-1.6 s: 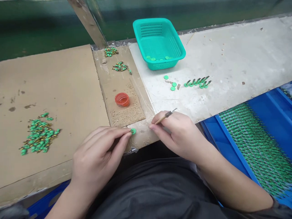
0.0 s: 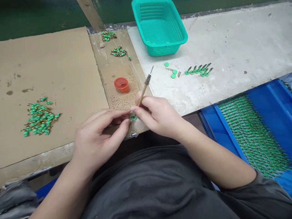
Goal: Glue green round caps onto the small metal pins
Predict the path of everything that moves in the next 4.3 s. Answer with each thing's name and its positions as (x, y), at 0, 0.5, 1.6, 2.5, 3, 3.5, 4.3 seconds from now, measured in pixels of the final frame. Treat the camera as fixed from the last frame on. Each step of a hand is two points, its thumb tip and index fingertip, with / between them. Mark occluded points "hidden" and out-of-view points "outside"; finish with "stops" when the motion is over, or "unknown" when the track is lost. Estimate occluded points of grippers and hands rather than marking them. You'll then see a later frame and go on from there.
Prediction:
wooden glue applicator stick: (144, 90) (147, 92) (180, 90) (186, 104) (217, 111) (231, 111) (200, 122)
green round cap: (134, 117) (134, 117) (134, 117) (138, 117) (179, 89) (200, 75) (200, 75)
small green and gold pin piece: (131, 116) (132, 116) (131, 115) (134, 112) (183, 83) (206, 70) (206, 70)
green round cap: (173, 76) (173, 76) (173, 76) (173, 76) (173, 76) (173, 76) (131, 119)
left hand: (128, 119)/(131, 114) (129, 119)/(130, 122) (127, 120)/(131, 116) (127, 102)/(127, 114) (204, 65)/(199, 72) (182, 41)/(176, 49) (113, 129)/(129, 124)
right hand: (132, 106)/(142, 117) (130, 109)/(141, 120) (154, 97)/(160, 106) (164, 109)/(164, 118) (204, 110)/(201, 118) (218, 111)/(211, 117) (193, 128)/(190, 108)

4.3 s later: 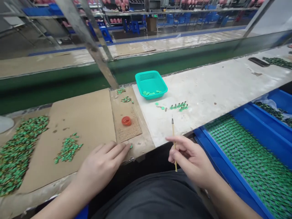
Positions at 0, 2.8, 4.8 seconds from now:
wooden glue applicator stick: (174, 145) (132, 122) (129, 124)
left hand: (119, 155)/(130, 150) (130, 168)/(135, 156) (133, 169)/(135, 154)
right hand: (171, 150)/(166, 135) (126, 127)/(126, 130) (125, 126)/(126, 132)

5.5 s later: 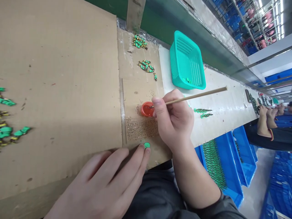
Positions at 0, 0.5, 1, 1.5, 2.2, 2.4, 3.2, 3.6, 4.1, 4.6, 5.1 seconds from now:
wooden glue applicator stick: (189, 97) (191, 125) (201, 138) (196, 172) (200, 173) (204, 164) (210, 156) (208, 155) (214, 160) (225, 215) (219, 202)
green round cap: (147, 145) (147, 145) (147, 144) (147, 145) (148, 144) (147, 144) (143, 152) stops
left hand: (134, 179)/(146, 157) (135, 178)/(146, 156) (134, 179)/(147, 155) (136, 178)/(144, 160) (130, 179)/(145, 162) (130, 175)/(147, 157) (83, 170)/(92, 157) unknown
right hand: (153, 96)/(160, 115) (155, 120)/(158, 134) (162, 130)/(163, 144) (160, 153)/(160, 169) (162, 155)/(160, 167) (172, 153)/(167, 157) (194, 151)/(179, 151) (193, 154)/(173, 147) (204, 159)/(177, 152) outside/(167, 198) unknown

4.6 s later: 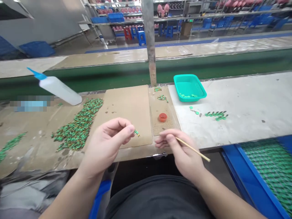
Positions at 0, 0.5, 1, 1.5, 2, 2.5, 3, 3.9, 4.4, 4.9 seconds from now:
wooden glue applicator stick: (186, 145) (187, 144) (184, 130) (188, 123) (191, 125) (184, 128) (182, 130) (186, 130) (183, 129) (178, 126)
small green and gold pin piece: (136, 133) (160, 146) (163, 137) (165, 137) (166, 138) hidden hidden (167, 139) hidden hidden
left hand: (136, 126)/(130, 133) (161, 143)/(158, 146) (160, 137)/(163, 139) (162, 136)/(166, 138) (163, 137)/(167, 139) (165, 138)/(167, 138) stops
right hand: (166, 133)/(160, 136) (160, 151)/(169, 143) (186, 132)/(179, 119) (183, 129)/(182, 126) (183, 130)/(181, 133) (170, 135)/(171, 141) (168, 136)/(168, 142) stops

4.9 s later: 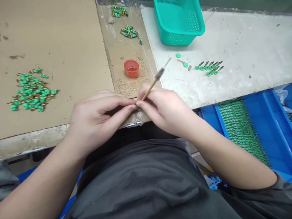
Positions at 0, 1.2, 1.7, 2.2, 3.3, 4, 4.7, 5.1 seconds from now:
wooden glue applicator stick: (154, 83) (155, 73) (156, 78) (157, 82) (204, 113) (228, 118) (224, 120) (247, 94)
green round cap: hidden (138, 107) (138, 107) (138, 107) (173, 91) (203, 73) stops
small green and gold pin piece: hidden (136, 106) (136, 106) (135, 107) (175, 84) (207, 70) stops
green round cap: (186, 64) (186, 64) (186, 64) (186, 64) (186, 64) hidden hidden (140, 107)
left hand: (135, 105)/(137, 105) (136, 108)/(133, 108) (135, 108)/(133, 109) (134, 109)/(134, 107) (180, 83)/(169, 88) (203, 43)/(192, 49) (159, 89)/(156, 93) (137, 109)/(139, 105)

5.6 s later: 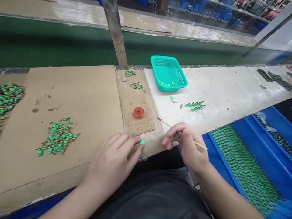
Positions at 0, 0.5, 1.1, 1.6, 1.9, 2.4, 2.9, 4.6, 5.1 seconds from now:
wooden glue applicator stick: (182, 133) (154, 143) (174, 108) (155, 101) (155, 101) (166, 118) (167, 145) (151, 97) (151, 96)
left hand: (141, 146)/(139, 144) (137, 155)/(142, 150) (137, 155)/(143, 148) (136, 163)/(143, 153) (135, 163)/(142, 154) (134, 165)/(142, 152) (138, 165)/(142, 154) unknown
right hand: (180, 129)/(168, 139) (146, 146)/(143, 150) (158, 107)/(158, 110) (135, 103)/(142, 115) (135, 104)/(140, 115) (145, 118)/(145, 123) (144, 140)/(148, 150) (133, 103)/(141, 114) (133, 103)/(140, 114)

